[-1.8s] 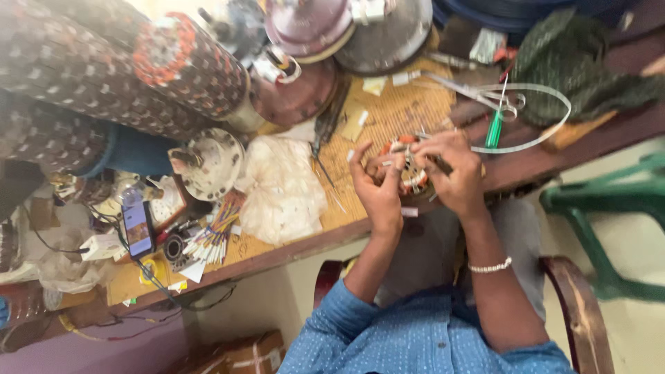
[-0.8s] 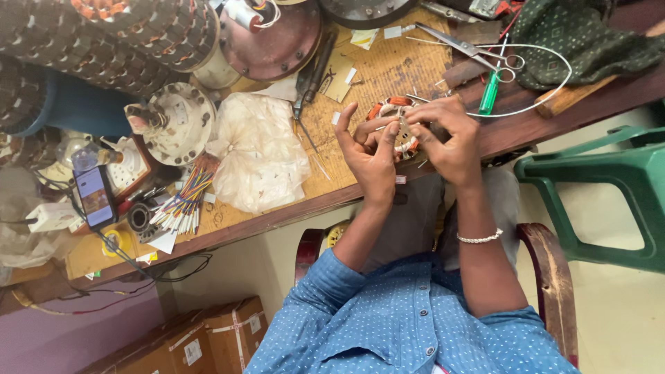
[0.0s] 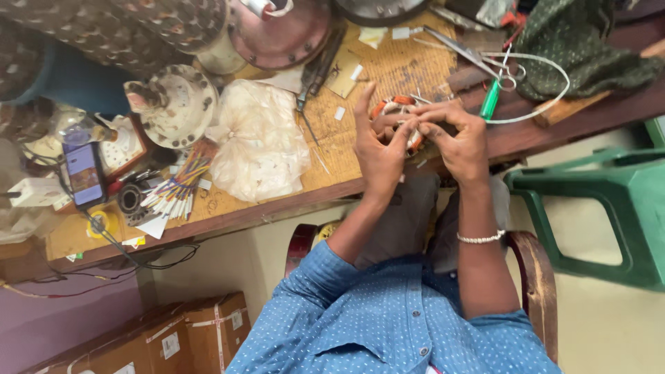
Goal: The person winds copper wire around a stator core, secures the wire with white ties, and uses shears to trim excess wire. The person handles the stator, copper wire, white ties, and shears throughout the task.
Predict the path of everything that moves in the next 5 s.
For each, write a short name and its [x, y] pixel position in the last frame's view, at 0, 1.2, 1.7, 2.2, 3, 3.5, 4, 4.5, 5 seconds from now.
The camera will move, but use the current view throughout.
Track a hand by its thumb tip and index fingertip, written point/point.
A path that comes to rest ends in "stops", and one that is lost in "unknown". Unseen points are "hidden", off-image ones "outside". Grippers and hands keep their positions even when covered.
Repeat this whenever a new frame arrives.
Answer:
copper-wound stator with white ties: [399, 126] [402, 122] [406, 124] [407, 120] [409, 120] [413, 121] [415, 118] [402, 120] [399, 118]
left hand: [412, 122]/[373, 86] [404, 121]/[406, 112] [407, 123]/[405, 111] [408, 120]/[408, 113] [415, 106]/[414, 97] [431, 117]/[432, 110] [432, 99]/[430, 91] [379, 155]/[360, 124] [378, 157]/[375, 138]
right hand: [420, 125]/[420, 119] [425, 118]/[425, 113] [427, 117]/[426, 117] [427, 120]/[428, 120] [428, 118]/[429, 117] [430, 123]/[439, 111] [429, 113]/[440, 108] [438, 91]/[434, 80] [446, 130]/[441, 119]

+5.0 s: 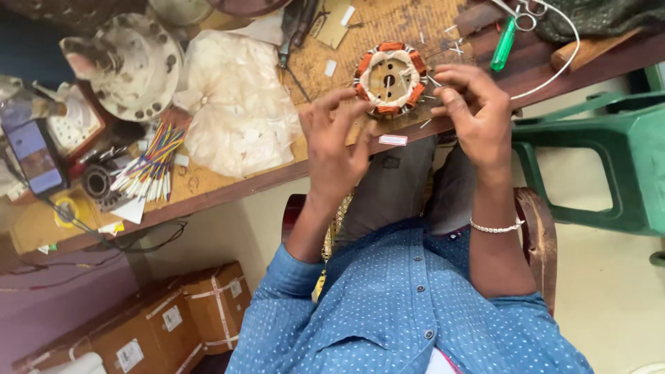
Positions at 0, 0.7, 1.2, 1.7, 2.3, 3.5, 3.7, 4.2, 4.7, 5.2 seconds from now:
copper-wound stator with white ties: [390, 79] [392, 72] [391, 72] [391, 70] [389, 73] [394, 76] [397, 71] [394, 70] [403, 71] [404, 72]
left hand: [366, 126]/[362, 106] [390, 120]/[396, 102] [387, 121]/[396, 105] [377, 126]/[397, 108] [385, 118]/[388, 104] [389, 126]/[375, 39] [405, 113]/[397, 22] [399, 101]/[390, 57] [411, 98]/[412, 69] [420, 89]/[419, 71]
right hand: [443, 90]/[437, 77] [408, 101]/[409, 88] [408, 101]/[410, 90] [406, 100]/[408, 88] [397, 106]/[404, 96] [403, 85]/[411, 73] [408, 88]/[416, 79] [427, 66]/[437, 66] [425, 66]/[424, 75] [424, 67]/[419, 76]

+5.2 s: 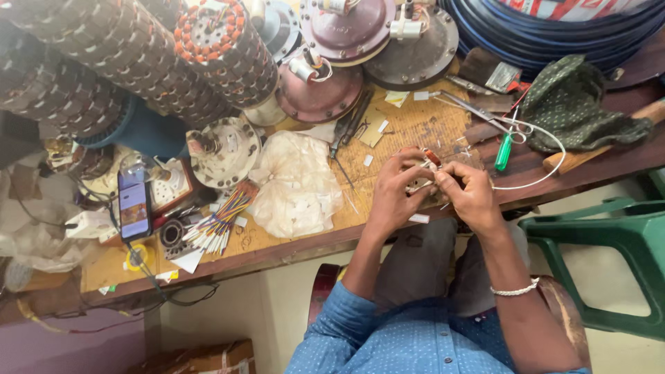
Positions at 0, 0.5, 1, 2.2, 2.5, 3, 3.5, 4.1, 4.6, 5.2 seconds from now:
copper-wound stator with white ties: [418, 176] [414, 174] [417, 174] [415, 175] [409, 170] [406, 170] stops
right hand: [433, 174]/[430, 180] [435, 175]/[433, 180] [441, 172]/[438, 180] [453, 173]/[451, 182] [445, 167]/[442, 178] [446, 170]/[442, 182] [443, 170]/[440, 182] [449, 190]/[454, 194] [442, 183]/[440, 177] [458, 169]/[456, 166]

